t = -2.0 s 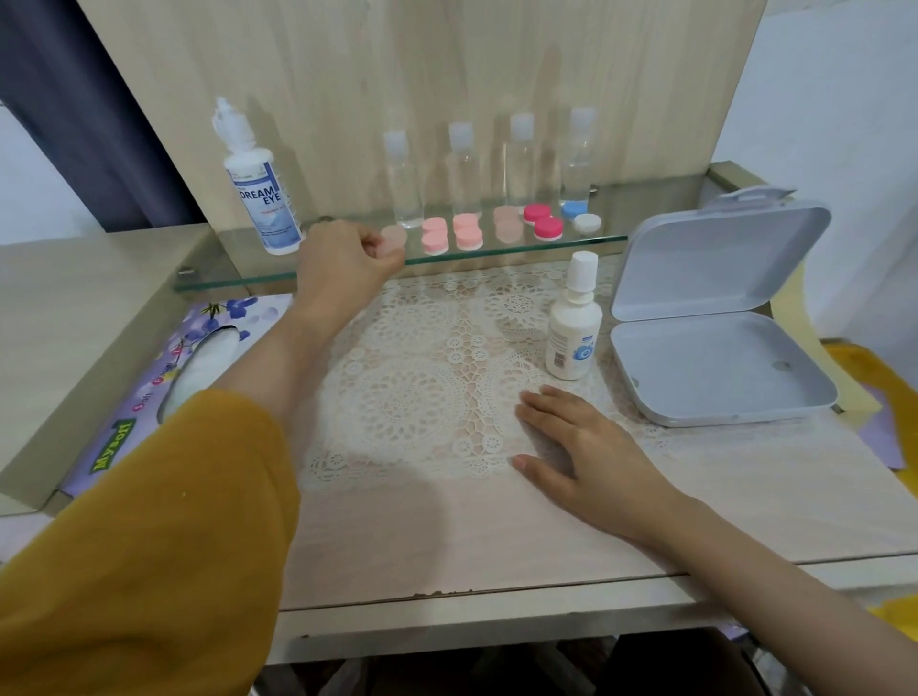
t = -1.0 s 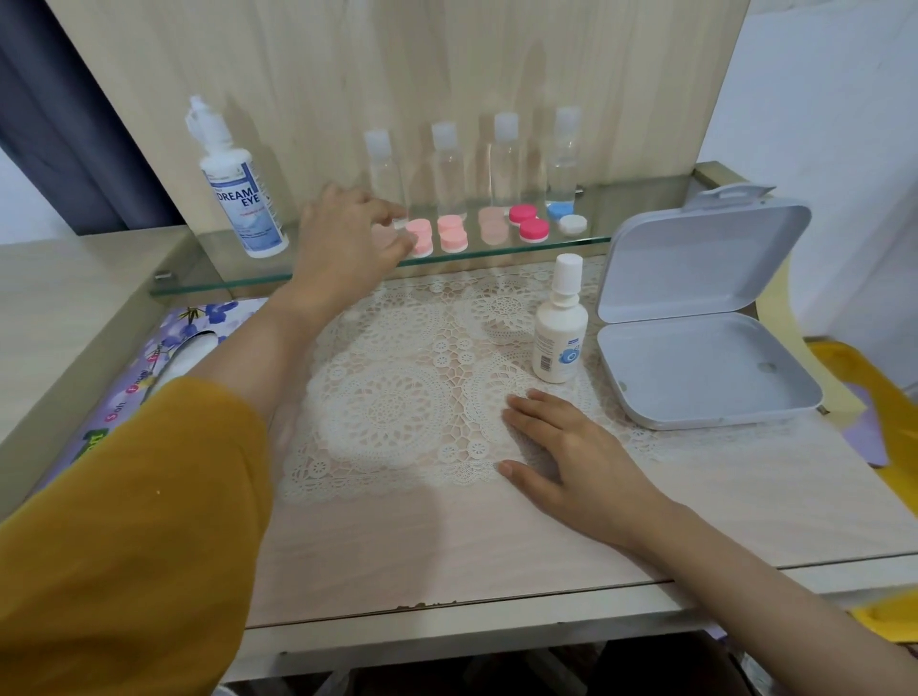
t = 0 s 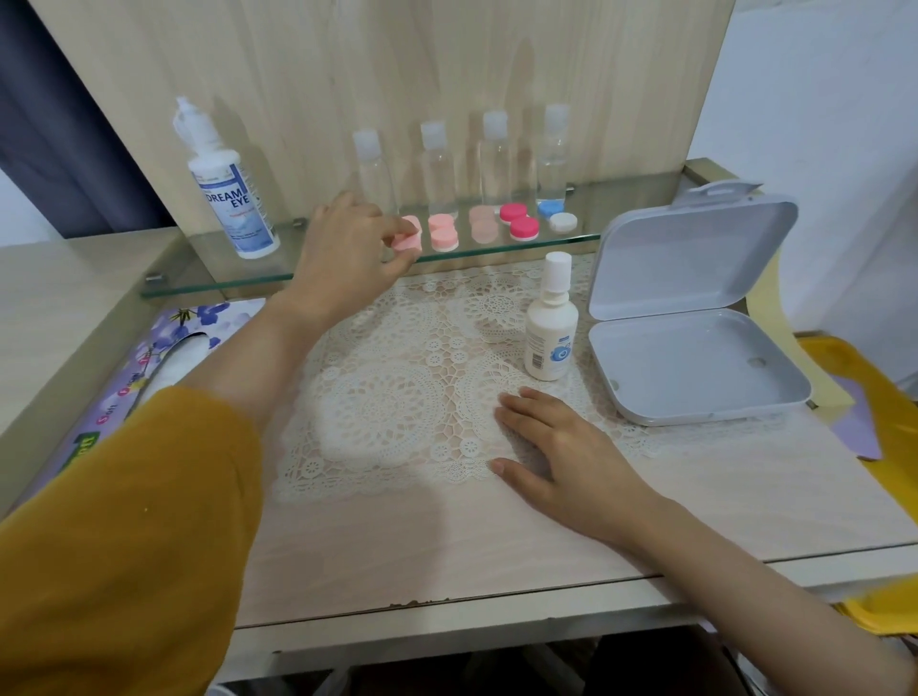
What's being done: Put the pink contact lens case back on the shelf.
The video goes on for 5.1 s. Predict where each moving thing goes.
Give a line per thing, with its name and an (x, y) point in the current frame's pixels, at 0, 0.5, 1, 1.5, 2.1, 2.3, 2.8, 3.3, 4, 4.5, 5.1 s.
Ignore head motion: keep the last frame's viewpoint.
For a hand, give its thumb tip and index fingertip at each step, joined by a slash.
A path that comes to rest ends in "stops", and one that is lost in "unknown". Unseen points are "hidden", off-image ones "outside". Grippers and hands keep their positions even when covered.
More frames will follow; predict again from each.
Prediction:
white contact lens case base: (407, 244) (434, 423) (452, 465) (456, 481) stops
pink lens case cap: (407, 240) (431, 428) (437, 471) (436, 475) (442, 476) (443, 474) (439, 473) (439, 468) (399, 497) stops
pink lens case cap: (409, 224) (436, 400) (462, 444) (474, 469) stops
left hand: (415, 234)/(412, 219) (440, 436)/(438, 416) (441, 482)/(452, 457) (438, 485)/(444, 441) (438, 483)/(448, 453) (455, 475)/(442, 454) (457, 481)/(449, 447) (466, 481)/(444, 456) (452, 497)/(440, 451) (455, 488)/(446, 464) (449, 490)/(445, 465)
right hand: (493, 462)/(489, 401) (487, 458)/(490, 399) (481, 451)/(473, 396) (472, 482)/(455, 463) (482, 480)/(465, 464) (483, 483)/(466, 464) (477, 482)/(464, 467) (474, 483)/(462, 463) (471, 484)/(461, 461) (456, 488)/(476, 468) (473, 492)/(454, 460)

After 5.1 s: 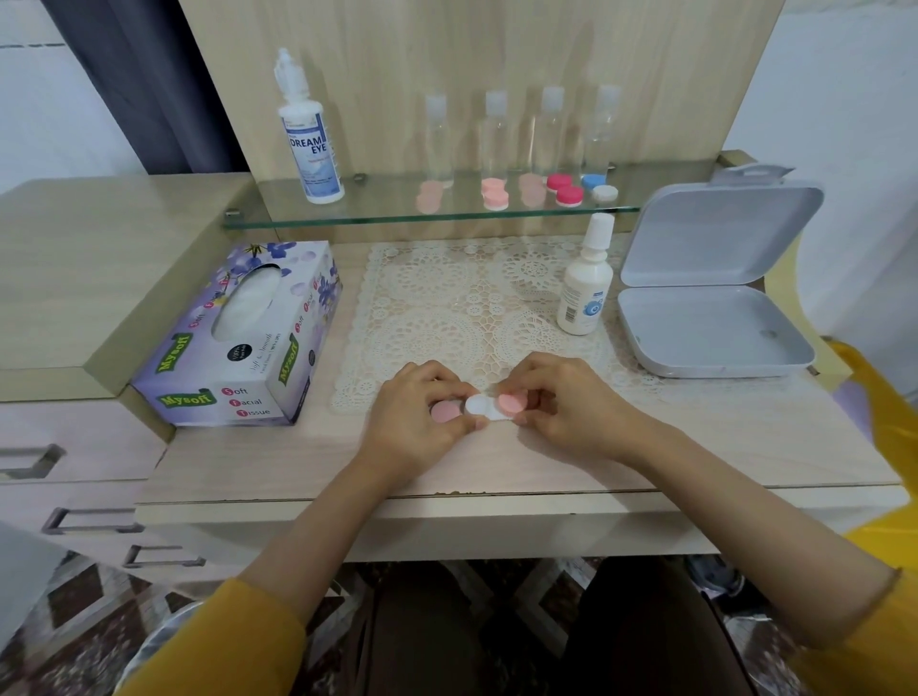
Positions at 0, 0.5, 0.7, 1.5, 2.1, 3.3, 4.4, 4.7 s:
white contact lens case base: (495, 408) (495, 406) (494, 407) (496, 405) (495, 404) (705, 318) (710, 318) (717, 317)
pink lens case cap: (511, 403) (511, 400) (511, 401) (541, 397) (546, 410) stops
left hand: (487, 413)/(484, 393) (490, 412)/(485, 393) (493, 412)/(484, 392) (485, 413)/(482, 390) (486, 412)/(483, 388) (596, 414)/(582, 382) (582, 412)/(582, 380) (582, 411)/(582, 379)
right hand: (507, 417)/(491, 390) (492, 413)/(506, 391) (511, 409)/(490, 393) (535, 392)/(531, 387) (500, 409)/(503, 387) (719, 323)/(725, 308) (733, 337)/(719, 308) (740, 337)/(728, 308)

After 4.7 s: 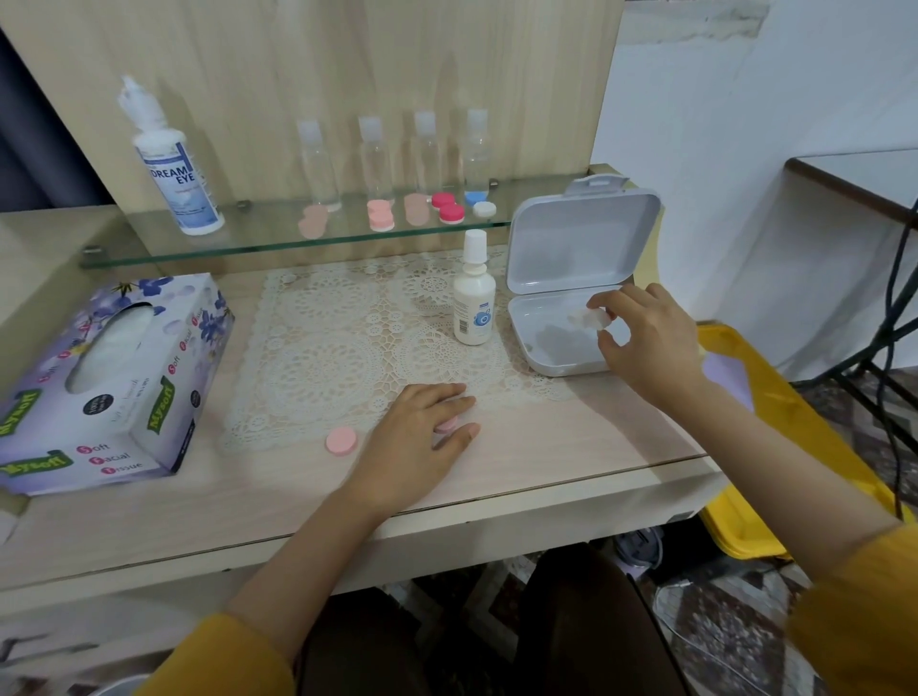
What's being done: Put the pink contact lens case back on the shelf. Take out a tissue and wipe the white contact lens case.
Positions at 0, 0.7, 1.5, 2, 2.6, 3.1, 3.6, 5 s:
white contact lens case base: (591, 317) (446, 368) (388, 419) (388, 419) (388, 419) (388, 419) (388, 419) hidden
white tissue: (112, 347) (112, 347) (112, 347) (112, 347) (125, 335) (129, 333) (113, 340) (341, 405)
left hand: (477, 420)/(477, 388) (346, 376)/(362, 362) (292, 417)/(297, 386) (118, 323)/(129, 310) (92, 354)/(125, 358) (118, 347)/(121, 353) (107, 297)/(100, 301) (331, 374)/(331, 371)
right hand: (612, 333)/(598, 308) (456, 374)/(459, 360) (410, 394)/(416, 412) (400, 388)/(396, 386) (402, 395)/(394, 387) (422, 396)/(404, 382) (425, 393)/(403, 381) (356, 400)/(362, 391)

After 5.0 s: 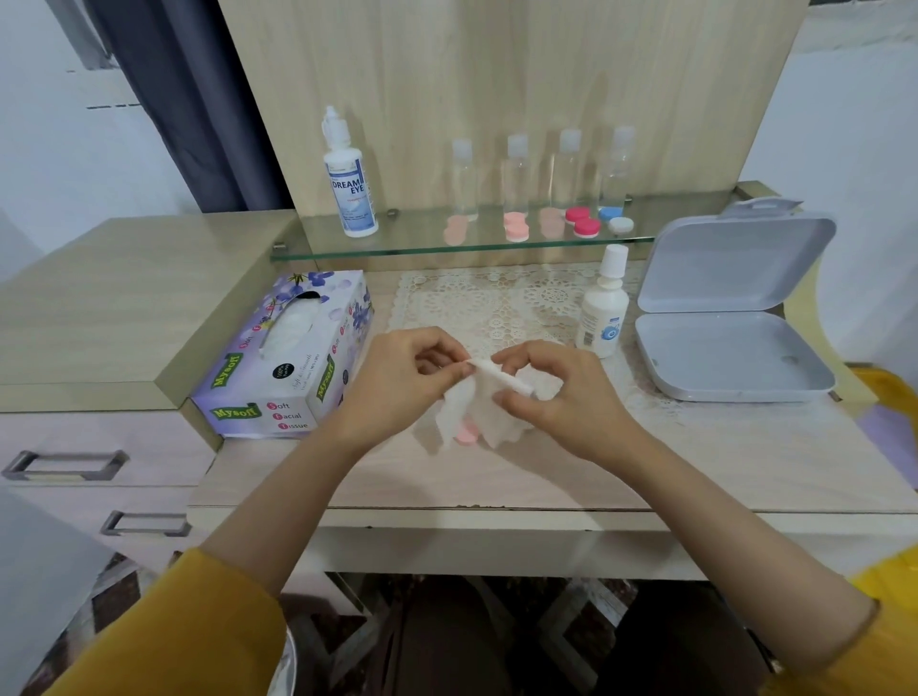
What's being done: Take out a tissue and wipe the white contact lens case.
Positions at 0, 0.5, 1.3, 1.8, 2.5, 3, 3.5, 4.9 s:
white tissue: (480, 397) (481, 404) (454, 411) (489, 416) (497, 417) (493, 417) (482, 412) (487, 418)
left hand: (471, 369)/(474, 366) (493, 389)/(474, 369) (463, 397)/(454, 387) (491, 403)/(482, 392) (505, 426)/(504, 417) (498, 421)/(495, 414) (491, 423)/(499, 415) (496, 411)/(491, 399)
right hand: (492, 395)/(503, 387) (497, 399)/(493, 390) (517, 418)/(513, 382) (529, 422)/(529, 418) (528, 425)/(530, 421) (528, 425)/(530, 419) (528, 424)/(528, 419) (532, 417)/(528, 403)

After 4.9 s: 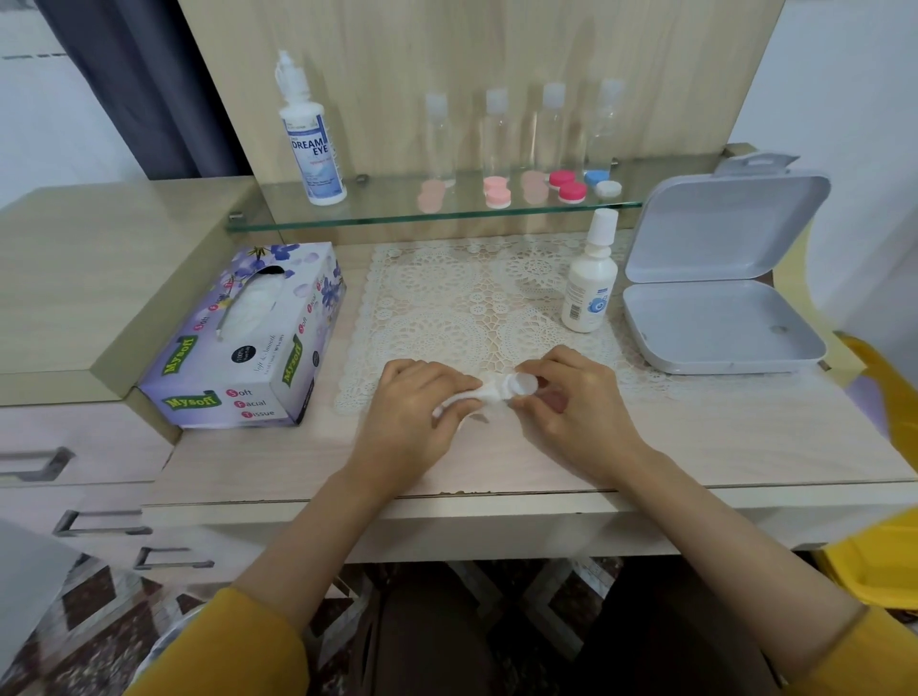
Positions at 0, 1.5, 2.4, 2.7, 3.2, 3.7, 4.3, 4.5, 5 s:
white contact lens case base: (511, 386) (496, 379) (503, 399) (507, 408) (503, 396) stops
white tissue: (470, 399) (578, 369) (535, 397) (546, 404) (541, 395) stops
left hand: (479, 392)/(474, 379) (487, 400)/(490, 360) (501, 415)/(502, 385) (505, 423)/(507, 391) (501, 412)/(505, 382) (497, 405)/(500, 375) stops
right hand: (517, 396)/(513, 382) (558, 379)/(560, 360) (547, 393)/(534, 392) (551, 400)/(541, 389) (526, 397)/(529, 390) (521, 401)/(524, 387) (528, 398)/(522, 391) (521, 398)/(525, 392) (529, 394)/(527, 388)

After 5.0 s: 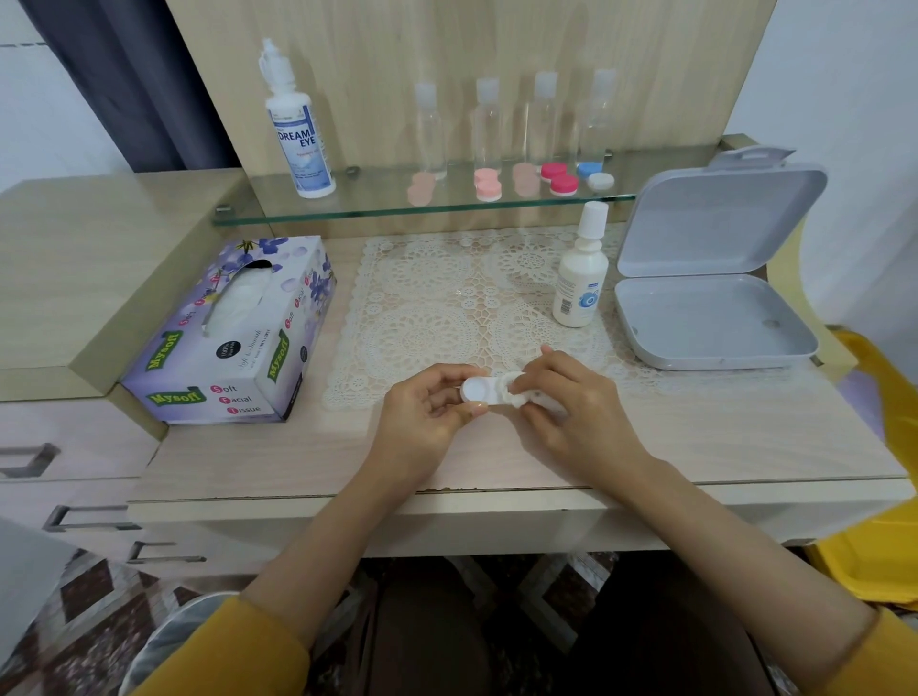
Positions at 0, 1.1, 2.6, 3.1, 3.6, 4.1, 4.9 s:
white contact lens case base: (488, 390) (477, 356) (509, 366) (502, 377) (495, 382) (500, 382) (495, 360)
white tissue: (525, 393) (532, 391) (469, 410) (465, 411) (459, 422) (471, 423) (476, 424)
left hand: (484, 407)/(485, 374) (455, 350)/(464, 363) (484, 380)/(477, 372) (477, 375)/(480, 356) (475, 394)/(473, 371) (486, 393)/(474, 377) (488, 379)/(482, 343)
right hand: (517, 390)/(516, 384) (508, 391)/(512, 338) (523, 377)/(519, 362) (513, 379)/(504, 367) (505, 384)/(493, 373) (506, 384)/(495, 373) (470, 395)/(492, 393)

